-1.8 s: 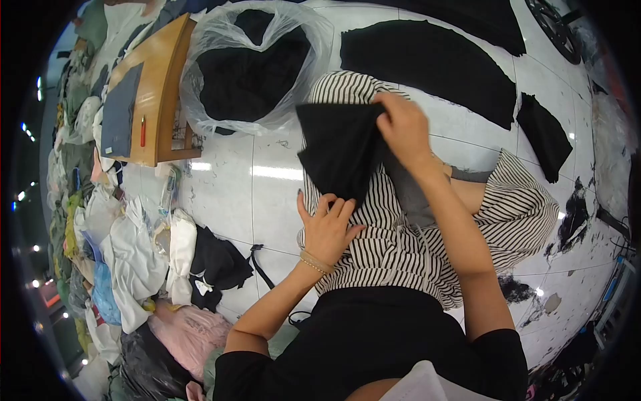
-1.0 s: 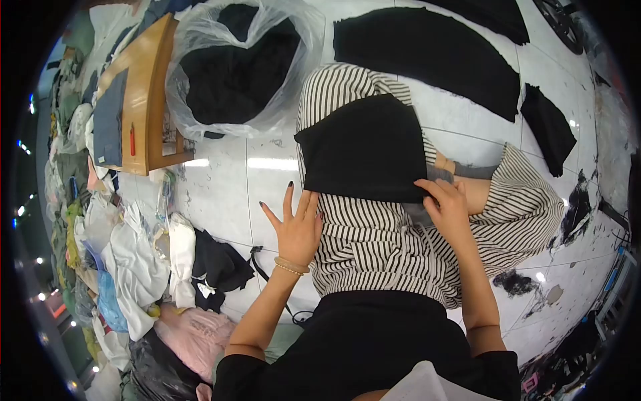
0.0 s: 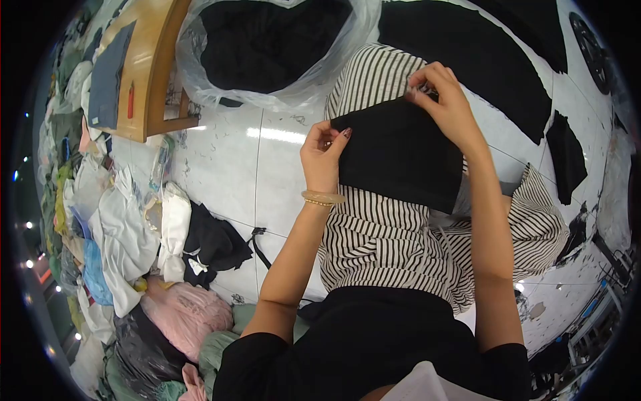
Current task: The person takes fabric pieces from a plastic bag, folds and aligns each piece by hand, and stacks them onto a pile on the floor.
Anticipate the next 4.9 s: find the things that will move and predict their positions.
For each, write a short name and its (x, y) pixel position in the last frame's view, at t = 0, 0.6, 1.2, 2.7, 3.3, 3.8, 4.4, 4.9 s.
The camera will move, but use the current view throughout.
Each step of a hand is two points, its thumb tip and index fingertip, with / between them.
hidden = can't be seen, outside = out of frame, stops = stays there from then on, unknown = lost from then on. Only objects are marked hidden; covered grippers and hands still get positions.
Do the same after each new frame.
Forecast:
black fabric piece: (399, 152) (402, 152) (391, 153) (397, 152) (397, 150) (396, 152) (381, 149) (398, 150)
left hand: (347, 130)/(339, 124) (349, 143)/(346, 128) (315, 152)/(311, 155) (322, 151)/(320, 153) (321, 152)/(320, 153) (322, 151)/(320, 153) (320, 149)/(310, 135) (340, 181)/(345, 173)
right hand: (415, 93)/(418, 89) (438, 166)/(439, 161) (461, 174)/(463, 171) (470, 104)/(463, 109) (461, 104)/(456, 112) (453, 108)/(455, 119) (480, 113)/(444, 108) (437, 182)/(448, 179)

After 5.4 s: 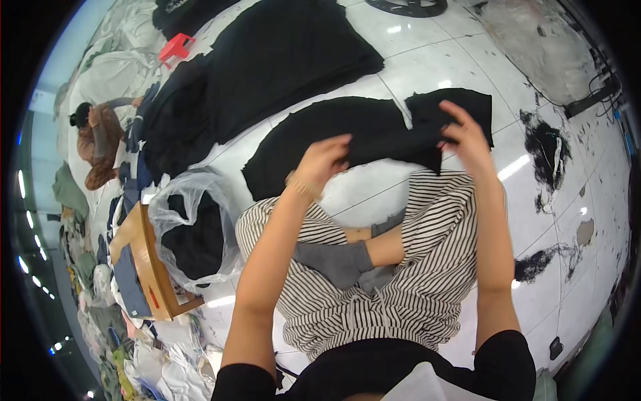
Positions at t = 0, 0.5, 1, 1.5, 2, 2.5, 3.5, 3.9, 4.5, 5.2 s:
black fabric piece: (396, 138) (454, 117) stops
black fabric piece: hidden hidden hidden hidden (194, 245) (242, 262) (278, 267) (263, 265) (251, 230) (265, 260)
black fabric piece: hidden hidden hidden hidden hidden (230, 277) (263, 290) (249, 290) (236, 298) (236, 298)
left hand: (344, 149)/(351, 136) (426, 115)/(422, 102) (337, 139)/(330, 122) (184, 245)/(183, 245) (183, 245)/(181, 243) (273, 291)/(272, 283) (260, 234)/(257, 231) (251, 275)/(233, 272) (287, 272)/(280, 260) (215, 266)/(234, 256)
right hand: (446, 130)/(443, 106) (487, 139)/(484, 128) (500, 134)/(505, 116) (418, 168)/(414, 152) (329, 234)/(321, 227) (277, 250)/(249, 238) (275, 242)/(275, 233) (275, 282)/(264, 264) (254, 234)/(265, 239) (311, 201)/(300, 202)

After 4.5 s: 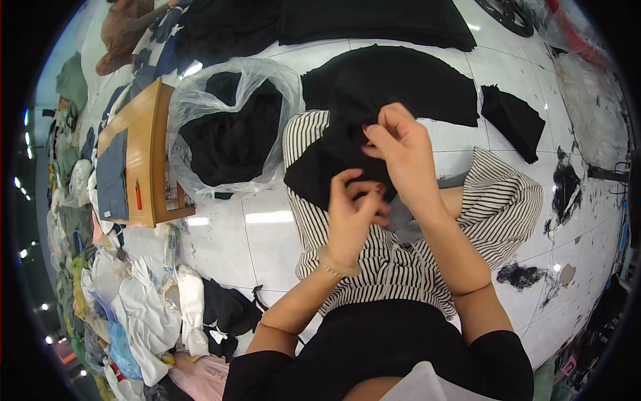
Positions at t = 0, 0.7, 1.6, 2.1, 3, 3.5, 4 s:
black fabric piece: (356, 125) (352, 168) (357, 143) (341, 163) (350, 141) (339, 96) (324, 134)
left hand: (375, 190)/(363, 174) (265, 162)/(303, 153) (305, 124)/(302, 133) (319, 162)/(307, 146) (320, 175)/(306, 177) (268, 143)/(256, 119) (298, 213)/(282, 191)
right hand: (368, 129)/(383, 139) (436, 124)/(421, 120) (378, 70)/(359, 27) (377, 150)/(381, 151) (406, 132)/(394, 113) (426, 84)/(409, 75) (408, 171)/(407, 162)

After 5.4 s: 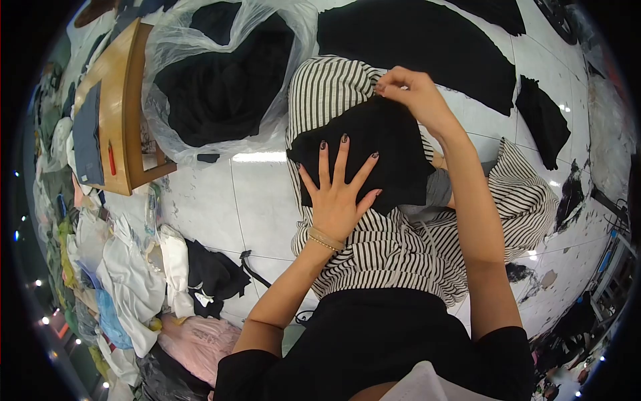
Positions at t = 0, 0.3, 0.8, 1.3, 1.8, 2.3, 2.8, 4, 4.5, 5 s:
black fabric piece: (363, 155) (363, 157) (363, 160) (362, 158) (364, 159) (364, 158) (362, 159) (364, 157) (356, 163) (351, 166)
left hand: (377, 191)/(375, 158) (367, 260)/(375, 209) outside outside (385, 191)/(384, 156) unknown
right hand: (381, 88)/(381, 93) (381, 98)/(379, 100) (379, 97)/(378, 97) (382, 96)/(383, 95) (395, 115)/(396, 109) (383, 107)/(381, 104) (386, 104)/(381, 106) (412, 86)/(410, 82) (316, 137)/(319, 130) (363, 94)/(369, 90)

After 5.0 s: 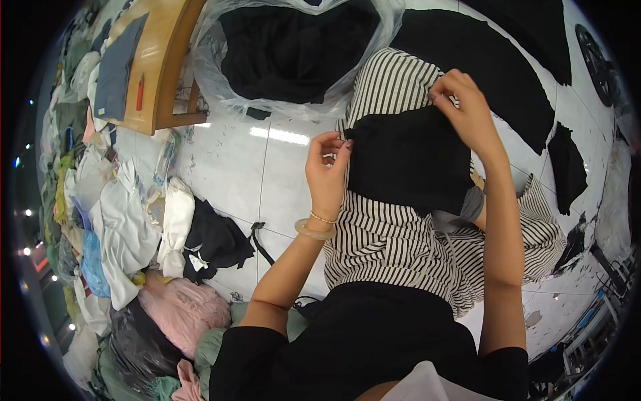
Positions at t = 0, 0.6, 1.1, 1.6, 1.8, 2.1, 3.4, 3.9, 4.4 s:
left hand: (349, 147)/(341, 140) (365, 170)/(357, 164) (365, 170)/(360, 162) (364, 175)/(363, 173) (376, 176)/(371, 167) (376, 180)/(375, 175) (389, 173)/(389, 175) (338, 150)/(339, 140) (342, 155)/(344, 153)
right hand: (438, 97)/(444, 96) (396, 159)/(399, 153) (415, 151)/(394, 129) (417, 170)/(414, 166) (422, 180)/(423, 176) (394, 162)/(407, 161) (424, 166)/(417, 153) (476, 123)/(469, 124) (486, 144)/(486, 142)

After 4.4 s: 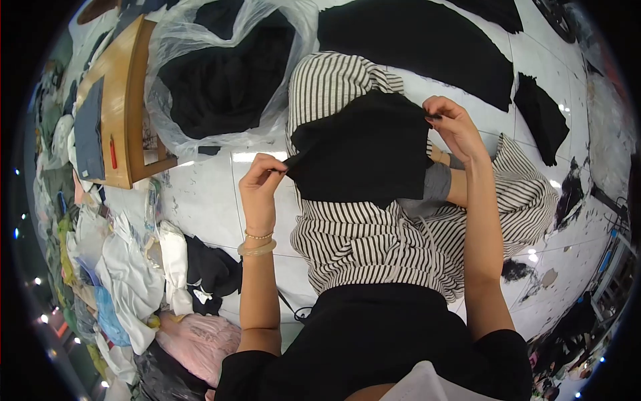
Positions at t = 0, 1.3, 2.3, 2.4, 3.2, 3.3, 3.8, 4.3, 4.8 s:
black fabric piece: (361, 150) (370, 153) (362, 151) (361, 151) (364, 151) (369, 150) (365, 149) (349, 150) (404, 161)
left hand: (285, 170)/(285, 168) (328, 160)/(327, 148) (322, 156)/(324, 146) (324, 156)/(326, 145) (319, 160)/(318, 147) (318, 171)/(312, 151) (291, 161)/(292, 160) (278, 176)/(270, 165) (312, 164)/(317, 151)
right hand: (431, 118)/(431, 115) (435, 151)/(434, 154) (375, 191)/(360, 176) (379, 190)/(368, 182) (377, 196)/(384, 193) (429, 156)/(430, 145) (450, 106)/(440, 104) (439, 106)/(437, 121) (474, 170)/(484, 177)

